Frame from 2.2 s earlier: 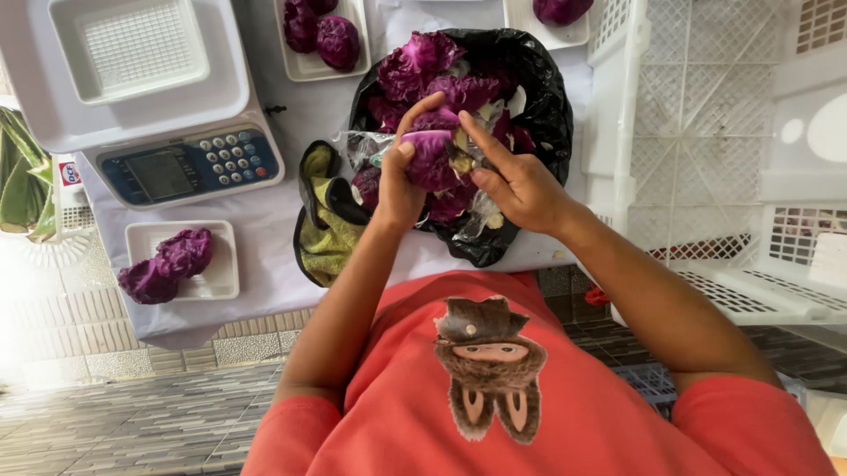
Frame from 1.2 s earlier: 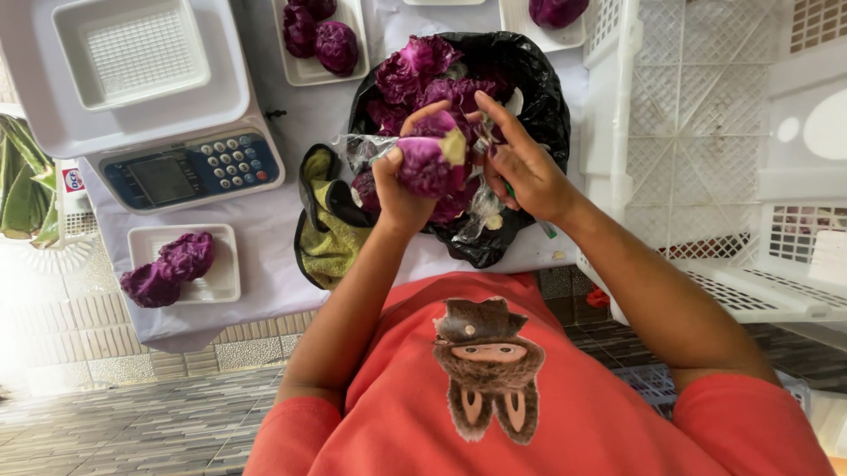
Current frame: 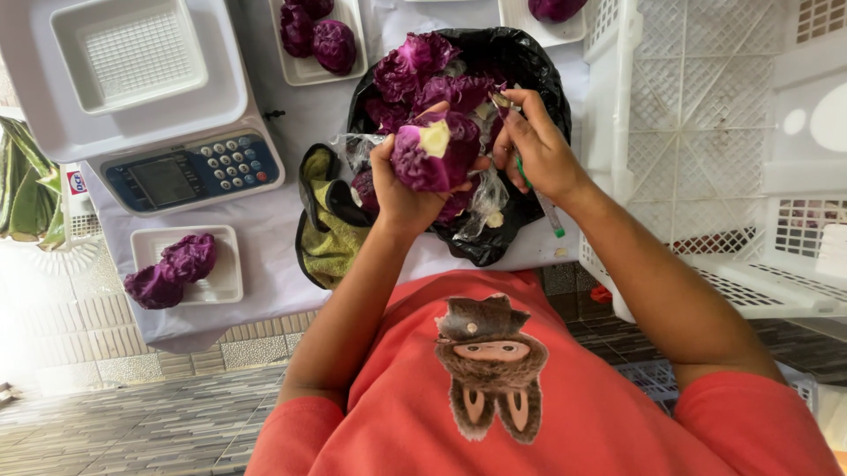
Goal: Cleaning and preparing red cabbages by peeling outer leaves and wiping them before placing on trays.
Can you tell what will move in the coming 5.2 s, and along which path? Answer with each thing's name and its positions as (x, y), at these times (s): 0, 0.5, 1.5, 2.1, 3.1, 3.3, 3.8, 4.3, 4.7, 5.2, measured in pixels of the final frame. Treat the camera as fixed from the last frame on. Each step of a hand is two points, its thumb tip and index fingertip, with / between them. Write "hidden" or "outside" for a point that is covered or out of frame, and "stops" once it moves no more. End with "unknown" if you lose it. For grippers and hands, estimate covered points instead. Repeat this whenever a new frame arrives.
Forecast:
red cabbage: (434, 152) (445, 149) (467, 132) (468, 133) (351, 143) (437, 179) (487, 130) (491, 132) (467, 152) (473, 142)
green-handled utility knife: (529, 175) (528, 184) (514, 198) stops
yellow-green and grey cloth: (331, 225) (331, 225) (331, 225) (331, 225) (331, 225) (331, 225) (331, 225) (331, 227) (313, 284) (407, 197)
left hand: (392, 131)/(444, 114) (388, 123)/(448, 138) (465, 180)/(424, 102) (425, 149)/(441, 134) (343, 163)/(324, 125) (417, 200)/(407, 152) (312, 211)/(305, 215) (304, 212)/(294, 217) (321, 312)/(314, 300) (517, 188)/(526, 135)
right hand: (514, 115)/(501, 94) (489, 152)/(490, 101) (497, 161)/(489, 101) (498, 149)/(485, 95) (470, 173)/(450, 139) (456, 192)/(439, 128) (532, 95)/(491, 98) (536, 104)/(491, 87) (507, 113)/(456, 102) (504, 108)/(469, 85)

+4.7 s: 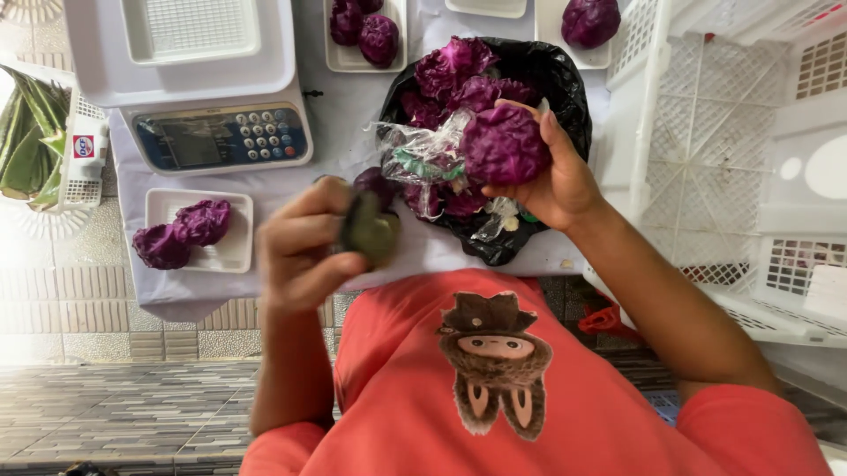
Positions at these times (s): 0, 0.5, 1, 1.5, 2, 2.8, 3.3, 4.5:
red cabbage: (504, 145) (512, 136) (520, 126) (526, 134) hidden hidden (520, 132) (525, 171)
yellow-green and grey cloth: (369, 227) (452, 175) (450, 163) (460, 177) (462, 169) (480, 187) (485, 182) (499, 201)
left hand: (364, 263)/(351, 256) (552, 180)/(567, 132) (492, 104)/(506, 106) (511, 124)/(508, 77) (527, 146)/(553, 128) (559, 167)/(561, 136) (466, 152)/(480, 158) (542, 149)/(553, 108)
right hand: (550, 111)/(499, 100) (542, 111)/(510, 88) (521, 135)/(525, 90) (549, 111)/(534, 76) (559, 81)/(534, 58) (570, 107)/(531, 108) (566, 104)/(525, 101) (569, 97)/(513, 93)

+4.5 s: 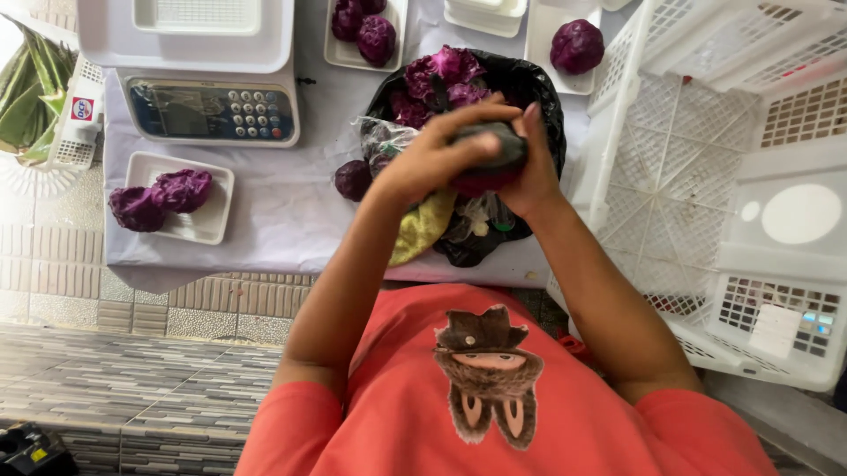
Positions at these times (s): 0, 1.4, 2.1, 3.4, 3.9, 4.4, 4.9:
red cabbage: (492, 172) (477, 153) (494, 143) (471, 153) (469, 144) (484, 130) (471, 125)
yellow-green and grey cloth: (450, 185) (437, 190) (423, 176) (402, 227) stops
left hand: (500, 146)/(517, 111) (464, 96)/(474, 88) (420, 78)/(445, 71) (440, 142)/(439, 136) (462, 153)/(463, 116) (454, 131)/(459, 117) (461, 143)/(432, 90)
right hand: (537, 106)/(489, 97) (472, 145)/(480, 103) (526, 122)/(492, 90) (446, 174)/(462, 131) (452, 174)/(480, 127) (474, 156)/(499, 101) (452, 160)/(498, 93)

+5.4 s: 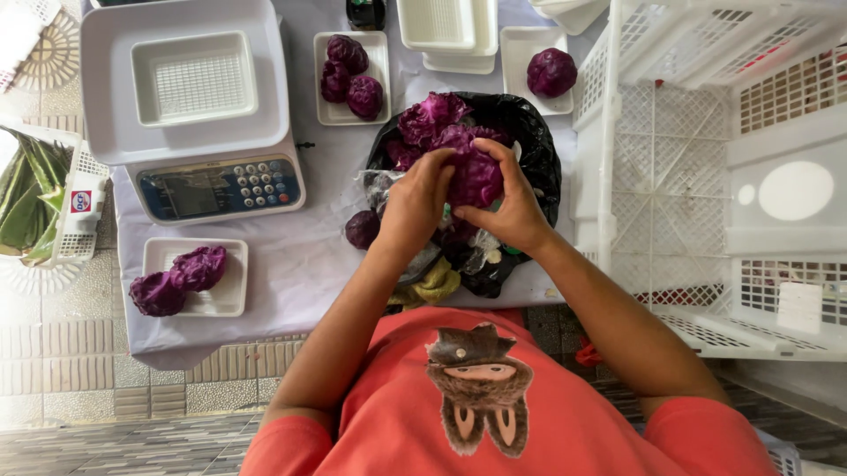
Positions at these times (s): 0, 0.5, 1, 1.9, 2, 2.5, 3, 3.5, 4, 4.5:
red cabbage: (472, 177) (468, 185) (501, 159) (531, 140) (532, 140) (530, 142) (511, 165) (510, 180) (482, 184) (464, 212)
yellow-green and grey cloth: (426, 278) (426, 278) (426, 278) (426, 278) (426, 278) (428, 266) (416, 258) (475, 227) (461, 229) (433, 225)
outer red cabbage leaf: (453, 145) (428, 151) (459, 152) (471, 149) (465, 162) stops
left hand: (454, 169)/(456, 149) (398, 134)/(406, 134) (422, 134)/(455, 125) (470, 162)/(418, 116) (454, 164)/(410, 124) (409, 275)/(402, 255) (404, 207)/(400, 215) (525, 221)/(497, 169) (431, 162)/(449, 146) (424, 139)/(439, 134)
right hand: (456, 209)/(478, 139) (463, 221)/(485, 156) (514, 173)/(520, 115) (561, 141)/(518, 127) (562, 139)/(527, 132) (561, 128)/(510, 122) (524, 149)/(477, 138) (519, 153)/(476, 158) (504, 151)/(456, 158) (474, 192)/(456, 206)

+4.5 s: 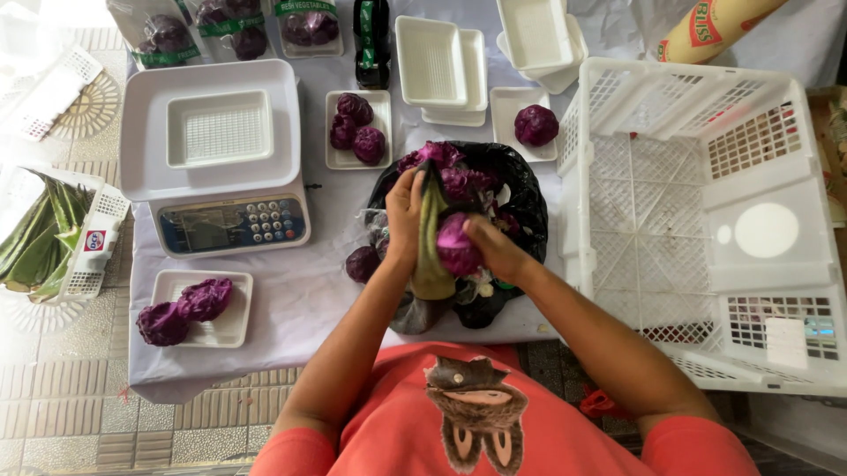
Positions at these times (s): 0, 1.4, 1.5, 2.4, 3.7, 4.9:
red cabbage: (459, 243) (483, 196) (490, 192) (504, 173) (493, 182) (226, 137)
yellow-green and grey cloth: (427, 249) (456, 230) (463, 228) (480, 224) (430, 262) (411, 310)
left hand: (422, 177)/(436, 172) (449, 154)/(462, 146) (463, 156)/(460, 138) (482, 168)/(478, 137) (430, 225)/(440, 205) (267, 140)/(203, 118)
right hand: (468, 224)/(451, 238) (502, 180)/(486, 169) (508, 177)/(492, 164) (509, 183)/(505, 157) (532, 177)/(508, 158) (453, 237)/(436, 245)

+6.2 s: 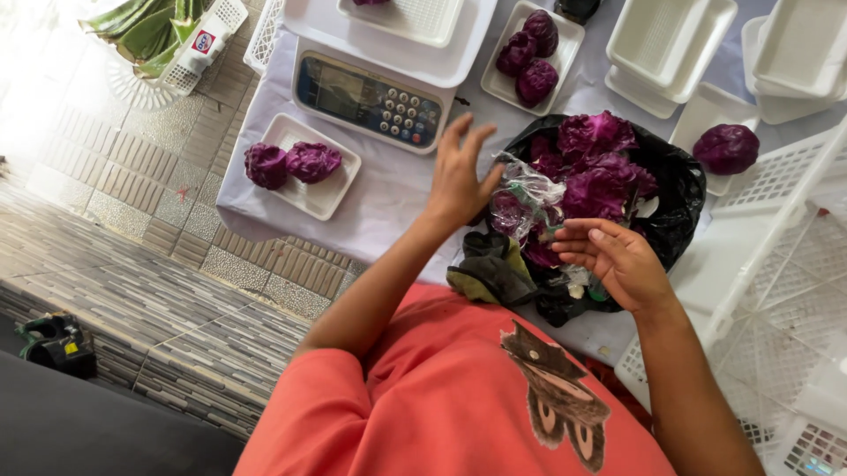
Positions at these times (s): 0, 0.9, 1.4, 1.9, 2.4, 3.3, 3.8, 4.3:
green-handled utility knife: hidden (614, 248) (614, 248) (614, 248) (614, 248) (619, 283) (586, 278) (581, 271)
yellow-green and grey cloth: (491, 271) (491, 271) (509, 266) (521, 263) (497, 281) (517, 289) stops
small dark red cabbage: (476, 214) (483, 195) (510, 193) (519, 227) (541, 227) (560, 217) (548, 210) (538, 220)
left hand: (502, 167)/(495, 127) (463, 192)/(483, 182) (510, 228)/(515, 158) (516, 251)/(549, 208) (544, 271)/(559, 186) (545, 225)/(566, 188) (542, 217)/(555, 186) (539, 200)/(548, 207)
right hand: (592, 233)/(567, 222) (533, 262)/(532, 237) (529, 259)/(534, 247) (545, 222)/(548, 222) (543, 217)/(539, 219) (637, 254)/(652, 211) (571, 281)/(591, 230) (576, 279)/(585, 225)

